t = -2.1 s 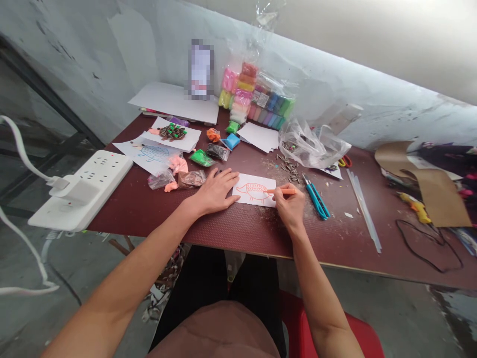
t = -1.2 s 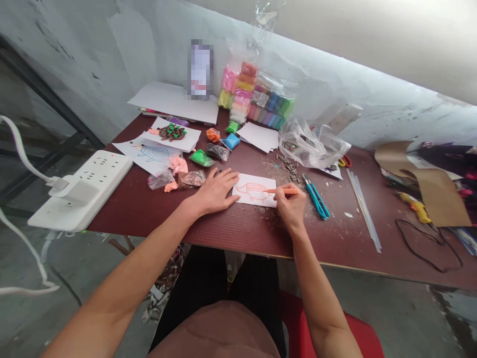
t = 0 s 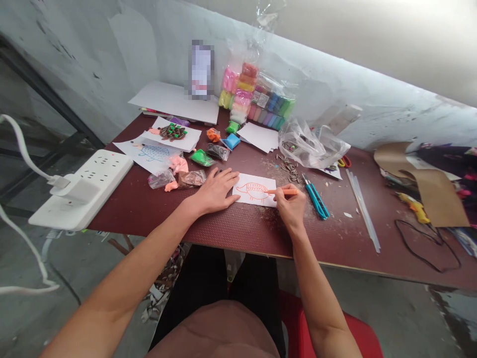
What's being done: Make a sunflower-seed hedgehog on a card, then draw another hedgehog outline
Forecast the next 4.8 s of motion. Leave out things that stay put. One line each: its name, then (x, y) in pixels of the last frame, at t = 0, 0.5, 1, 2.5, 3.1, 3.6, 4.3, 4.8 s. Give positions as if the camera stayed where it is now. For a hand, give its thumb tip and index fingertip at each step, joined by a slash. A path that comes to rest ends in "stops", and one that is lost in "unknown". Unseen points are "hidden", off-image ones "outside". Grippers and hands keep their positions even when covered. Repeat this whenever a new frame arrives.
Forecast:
orange marker pen: (282, 192) (279, 192) (274, 192) (268, 193) (271, 193) (270, 194) (273, 193) (277, 192)
right hand: (277, 188)/(275, 196) (277, 189)/(275, 197) (269, 189)/(268, 197) (261, 189)/(262, 197) (264, 189)/(264, 197) (263, 190)/(265, 198) (267, 189)/(268, 198) (269, 189)/(271, 198)

